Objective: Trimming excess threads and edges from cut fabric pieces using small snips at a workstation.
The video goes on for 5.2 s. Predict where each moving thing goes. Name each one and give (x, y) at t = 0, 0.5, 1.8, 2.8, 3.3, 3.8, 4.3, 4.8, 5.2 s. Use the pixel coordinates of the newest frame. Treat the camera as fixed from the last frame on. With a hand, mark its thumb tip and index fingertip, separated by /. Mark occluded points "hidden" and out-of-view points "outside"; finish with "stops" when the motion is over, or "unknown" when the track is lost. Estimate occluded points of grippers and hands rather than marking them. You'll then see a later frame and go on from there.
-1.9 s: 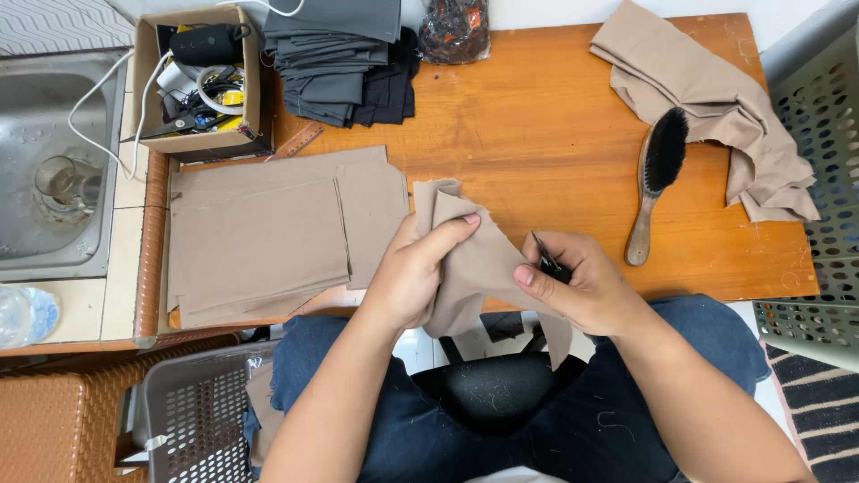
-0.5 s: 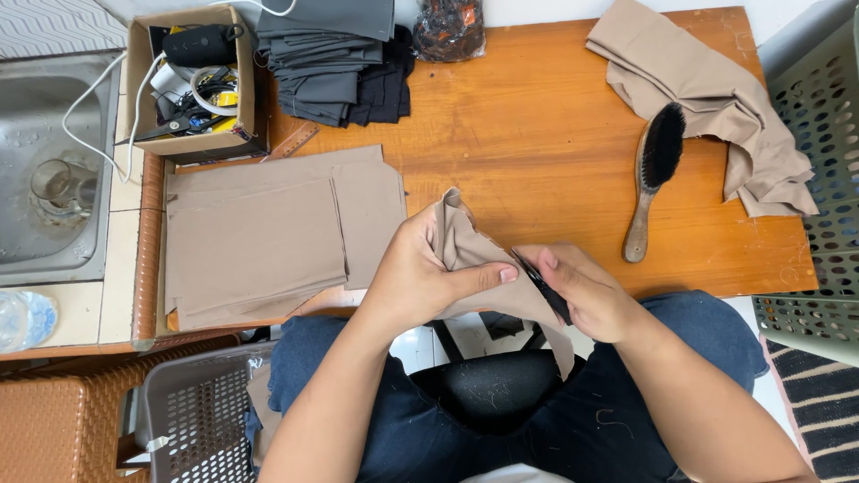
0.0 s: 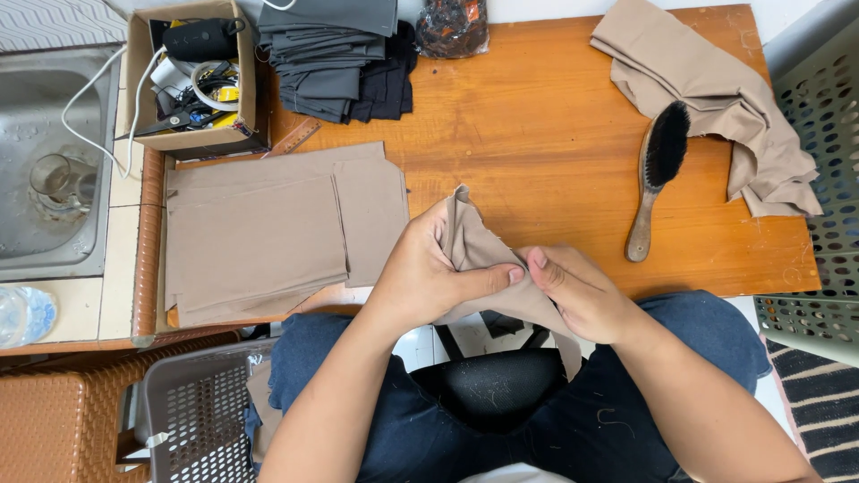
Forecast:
beige fabric piece: (485, 262) (484, 261) (492, 264) (499, 265) stops
left hand: (511, 271)/(485, 241) (509, 275)/(487, 243) (513, 279)/(489, 247) (524, 287)/(498, 249) (528, 289)/(502, 250) (523, 284)/(501, 246) (526, 288)/(503, 248) (531, 294)/(506, 246) (534, 296)/(507, 245)
right hand: (539, 250)/(529, 301) (533, 246)/(521, 299) (533, 241)/(529, 296) (530, 234)/(525, 289) (535, 234)/(529, 289) stops

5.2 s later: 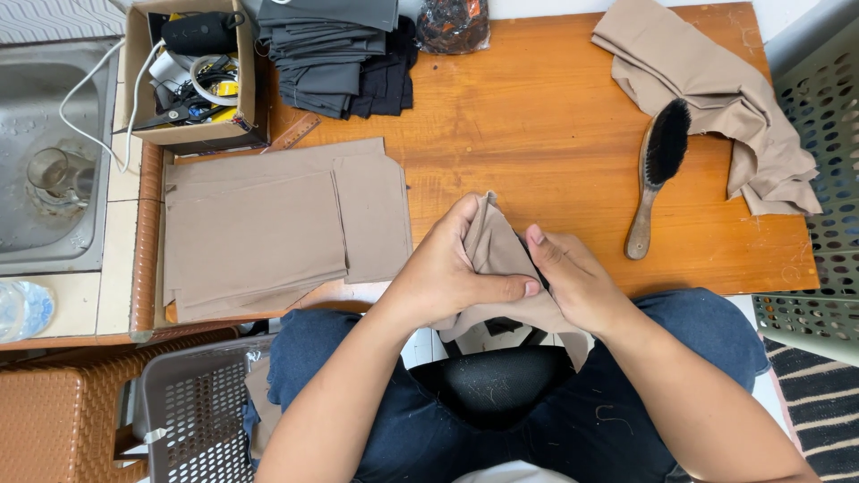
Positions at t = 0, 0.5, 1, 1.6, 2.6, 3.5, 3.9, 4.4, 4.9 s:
beige fabric piece: (502, 266) (502, 266) (505, 266) (503, 265) (510, 288) (477, 346) (513, 328) (482, 273) (461, 265)
small black thread snips: (538, 271) (536, 267) (533, 261) hidden (586, 256) (554, 314) (609, 289) (572, 268) (550, 277)
left hand: (534, 291)/(508, 240) (534, 292)/(508, 243) (538, 292)/(509, 242) (541, 289)/(512, 243) (490, 231)/(506, 252) (425, 240)/(464, 249) (479, 235)/(492, 248) (514, 290)/(499, 224) (499, 288)/(463, 248)
right hand: (538, 226)/(529, 280) (540, 225)/(532, 281) (542, 224)/(533, 282) (546, 225)/(539, 279) (547, 260)/(545, 269) (503, 325)/(509, 334) (566, 303)/(571, 305) (530, 275)/(537, 283) (570, 277)/(517, 279)

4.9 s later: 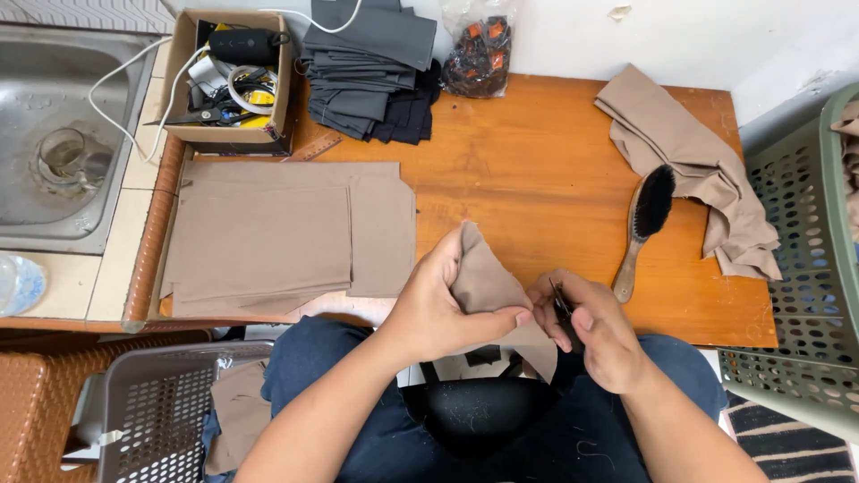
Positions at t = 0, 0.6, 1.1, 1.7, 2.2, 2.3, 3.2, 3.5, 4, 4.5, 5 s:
beige fabric piece: (489, 293) (490, 276) (485, 281) (481, 284) (484, 284) (483, 286) (485, 287) (485, 286) (502, 296) (505, 306) (505, 309)
small black thread snips: (562, 309) (548, 292) (538, 294) (530, 293) (533, 287) (534, 287) (525, 289) (526, 287) (534, 277) (529, 282) (525, 284)
left hand: (521, 315)/(491, 278) (533, 298)/(494, 277) (528, 303)/(487, 278) (523, 303)/(481, 275) (522, 304)/(484, 278) (515, 304)/(480, 279) (521, 303)/(481, 282) (519, 302)/(479, 280) (520, 274)/(496, 267) (535, 290)/(500, 275) (530, 290)/(497, 273)
right hand: (581, 310)/(531, 309) (569, 288)/(528, 284) (560, 284)/(535, 303) (556, 281)/(542, 313) (559, 271)/(543, 309) (560, 272)/(544, 310) (553, 279)/(529, 299) (551, 280)/(526, 291) (558, 267)/(535, 303) (556, 272)/(528, 297) (554, 279)/(524, 286)

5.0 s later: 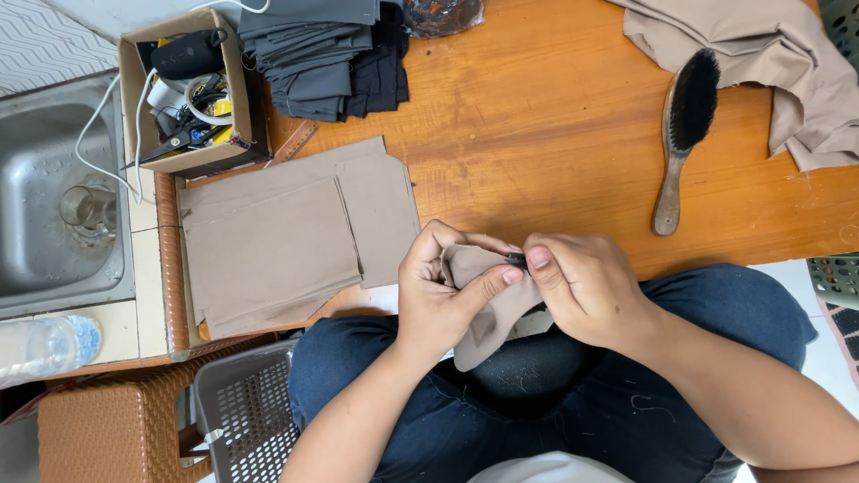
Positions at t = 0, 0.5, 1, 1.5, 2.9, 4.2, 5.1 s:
beige fabric piece: (490, 298) (495, 297) (500, 297) (503, 294) (507, 293) (509, 294) (515, 296)
left hand: (517, 272)/(475, 257) (533, 281)/(483, 259) (537, 283)/(484, 262) (545, 291)/(493, 266) (544, 298)/(499, 266) (546, 301)/(508, 266) (550, 318)/(520, 271)
right hand: (548, 249)/(518, 259) (550, 238)/(533, 276) (544, 244)/(531, 281) (548, 237)/(541, 282) (547, 238)/(531, 273) (540, 236)/(530, 270) (540, 235)/(546, 285)

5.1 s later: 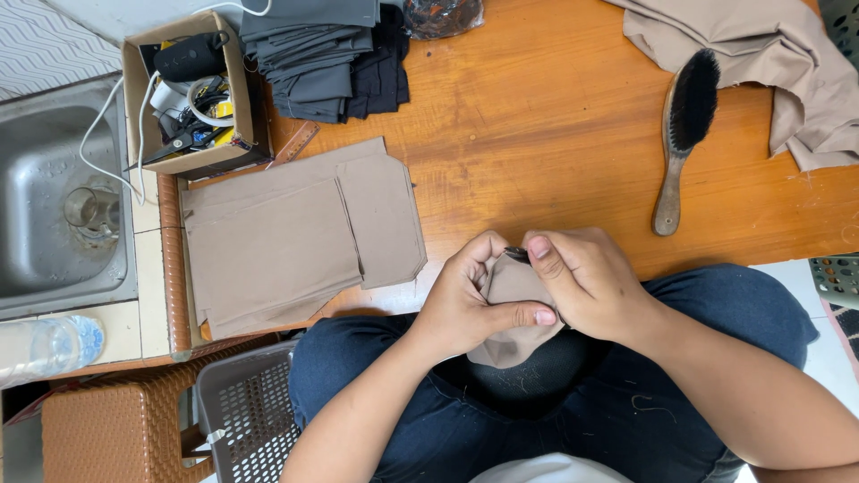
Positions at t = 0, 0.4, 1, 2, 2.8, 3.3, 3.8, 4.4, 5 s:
beige fabric piece: (514, 297) (516, 296) (516, 299) (510, 297) (501, 302) (500, 302) (497, 310) stops
small black thread snips: (518, 254) (524, 248) (518, 253) (582, 227) (577, 214) (546, 251) (513, 243) stops
left hand: (549, 318)/(519, 271) (547, 321)/(522, 272) (550, 324)/(524, 273) (543, 309)/(509, 272) (538, 295)/(498, 267) (498, 246)/(487, 254) (526, 271)/(503, 259) stops
right hand: (539, 235)/(545, 285) (551, 232)/(544, 275) (537, 234)/(543, 281) (528, 226)/(524, 224) (516, 237)/(515, 233) (546, 214)/(518, 257) (531, 234)/(529, 279) (530, 229)/(532, 280) (526, 225)/(526, 276)

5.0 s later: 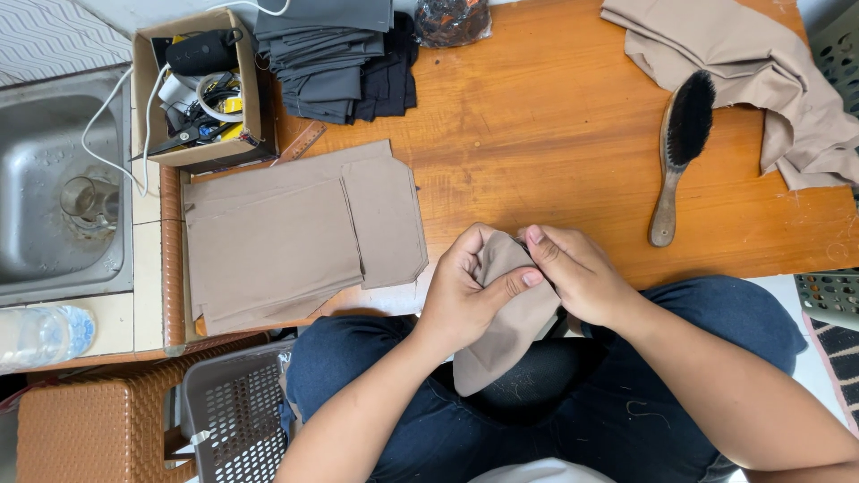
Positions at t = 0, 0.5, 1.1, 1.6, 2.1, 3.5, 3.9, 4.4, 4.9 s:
beige fabric piece: (507, 310) (506, 311) (506, 312) (505, 312) (497, 296) (501, 287) (528, 314) (530, 320) (528, 310)
small black thread snips: (525, 246) (525, 245) (525, 244) (524, 244) (559, 234) (615, 241) (618, 262) (613, 270) (602, 281)
left hand: (539, 274)/(511, 262) (538, 274)/(512, 260) (539, 274)/(513, 258) (538, 274)/(513, 258) (501, 244)/(478, 246) (447, 216)/(462, 222) (501, 275)/(452, 270) (488, 252)/(496, 280) (539, 335)/(499, 286)
right hand: (534, 226)/(533, 276) (526, 219)/(526, 274) (528, 216)/(525, 271) (529, 220)/(529, 273) (529, 254)/(547, 250) (562, 266)/(611, 260) (556, 295)/(612, 291) (557, 293)/(607, 296) (544, 306)/(593, 305)

